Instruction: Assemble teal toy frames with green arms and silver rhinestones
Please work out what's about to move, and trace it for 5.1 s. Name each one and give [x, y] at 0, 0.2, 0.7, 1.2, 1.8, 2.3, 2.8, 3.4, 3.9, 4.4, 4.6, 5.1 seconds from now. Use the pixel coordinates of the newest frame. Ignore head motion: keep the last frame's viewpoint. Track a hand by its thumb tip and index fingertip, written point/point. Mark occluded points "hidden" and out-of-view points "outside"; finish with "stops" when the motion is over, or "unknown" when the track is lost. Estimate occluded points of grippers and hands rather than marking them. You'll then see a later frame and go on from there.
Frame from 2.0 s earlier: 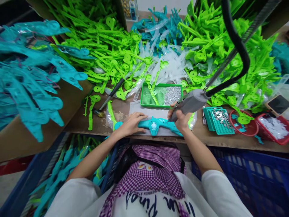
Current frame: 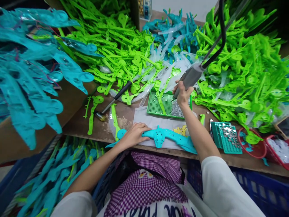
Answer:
grey electric screwdriver: [190, 78] [191, 78] [221, 83] [208, 91] [201, 92] [200, 88] [200, 92] [135, 116] [123, 120] [114, 122] [147, 99] [163, 71]
left hand: [149, 138]/[152, 130] [149, 139]/[152, 130] [149, 139]/[151, 130] [150, 140]/[152, 129] [167, 113]/[167, 111] [167, 111]/[165, 110] [161, 116]/[162, 114] [114, 135]/[111, 135] [121, 136]/[112, 133] [121, 136]/[112, 133] [121, 135]/[113, 133] [121, 134]/[114, 131]
right hand: [180, 80]/[176, 84] [180, 81]/[176, 85] [203, 87]/[192, 86] [194, 95]/[185, 95] [184, 95]/[177, 94] [183, 92]/[176, 91] [181, 98]/[171, 95] [120, 132]/[121, 124] unknown

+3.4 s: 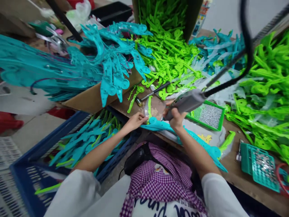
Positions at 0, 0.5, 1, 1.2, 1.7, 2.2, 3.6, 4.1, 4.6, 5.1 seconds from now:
grey electric screwdriver: [186, 102] [172, 104] [160, 105] [200, 92] [211, 77] [208, 80] [170, 105] [157, 112] [185, 94] [211, 77]
left hand: [147, 118]/[143, 118] [153, 121]/[146, 116] [152, 121]/[145, 117] [152, 121]/[145, 117] [152, 119]/[146, 116] [152, 119]/[146, 116] [145, 126]/[144, 126] [145, 125]/[143, 127] [145, 125]/[144, 125] [144, 121]/[145, 122]

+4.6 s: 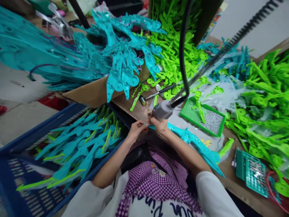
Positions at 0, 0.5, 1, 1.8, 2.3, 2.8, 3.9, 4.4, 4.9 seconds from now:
grey electric screwdriver: [195, 99] [221, 85] [219, 86] [201, 112] [193, 110] hidden [237, 89] [209, 116] [219, 106]

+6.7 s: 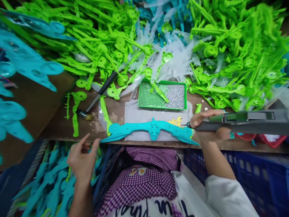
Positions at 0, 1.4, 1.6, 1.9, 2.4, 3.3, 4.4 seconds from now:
grey electric screwdriver: [242, 122] [203, 126] [221, 124] [262, 122] [269, 100] [180, 59] [241, 130]
teal toy frame with green arms: [154, 128] [156, 131] [157, 133] [161, 131] [160, 129] [155, 127] [159, 129]
left hand: [100, 140]/[93, 132] [170, 133]/[171, 127] [169, 134]/[173, 125] [191, 131]/[190, 124] [190, 129]/[188, 128] [186, 129]/[184, 123] [190, 129]/[188, 127]
right hand: [225, 131]/[204, 116] [181, 133]/[180, 127] [212, 132]/[196, 120] [238, 126]/[223, 118] [237, 103]/[216, 97] [170, 64]/[167, 70] [224, 136]/[209, 124]

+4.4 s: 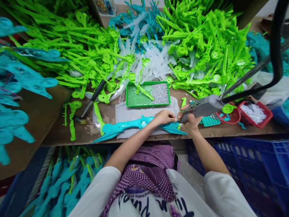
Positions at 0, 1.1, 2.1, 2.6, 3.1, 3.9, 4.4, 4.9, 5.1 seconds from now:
grey electric screwdriver: [203, 108] [149, 62] [207, 106] [212, 121] [206, 120] [155, 81] [126, 81] [118, 85] [115, 80]
left hand: [175, 121]/[175, 120] [175, 121]/[172, 119] [176, 121]/[176, 120] [177, 120]/[175, 119] [176, 120]/[175, 119] [166, 106]/[168, 99] [146, 105]/[146, 97] [138, 107]/[136, 100] [137, 105]/[135, 97]
right hand: [189, 115]/[182, 109] [140, 67]/[141, 72] [196, 113]/[184, 108] [195, 129]/[185, 123] [192, 127]/[184, 122] [185, 131]/[184, 139] [252, 106]/[260, 113] [255, 105]/[248, 107] [173, 120]/[175, 124]

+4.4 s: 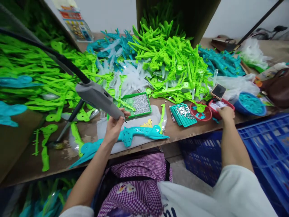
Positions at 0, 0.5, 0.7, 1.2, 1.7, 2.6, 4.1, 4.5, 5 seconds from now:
grey electric screwdriver: [99, 99] [93, 103] [89, 99] [98, 91] stops
teal toy frame with green arms: [126, 135] [126, 135] [126, 135] [125, 138] [128, 137] [132, 138] [122, 140] [103, 145] [119, 144]
left hand: [123, 117]/[124, 109] [116, 120]/[115, 113] [115, 118]/[113, 112] [91, 140]/[90, 135] [79, 146]/[71, 141] [76, 152]/[70, 146] [53, 162]/[59, 154] outside/[41, 160] outside/[25, 157]
right hand: [217, 103]/[223, 108] [215, 103]/[212, 105] [153, 127]/[157, 130] [144, 129]/[147, 130] [143, 128]/[145, 128] [145, 129]/[146, 126] [87, 160]/[94, 167] [97, 153]/[104, 163] [116, 141]/[102, 157]

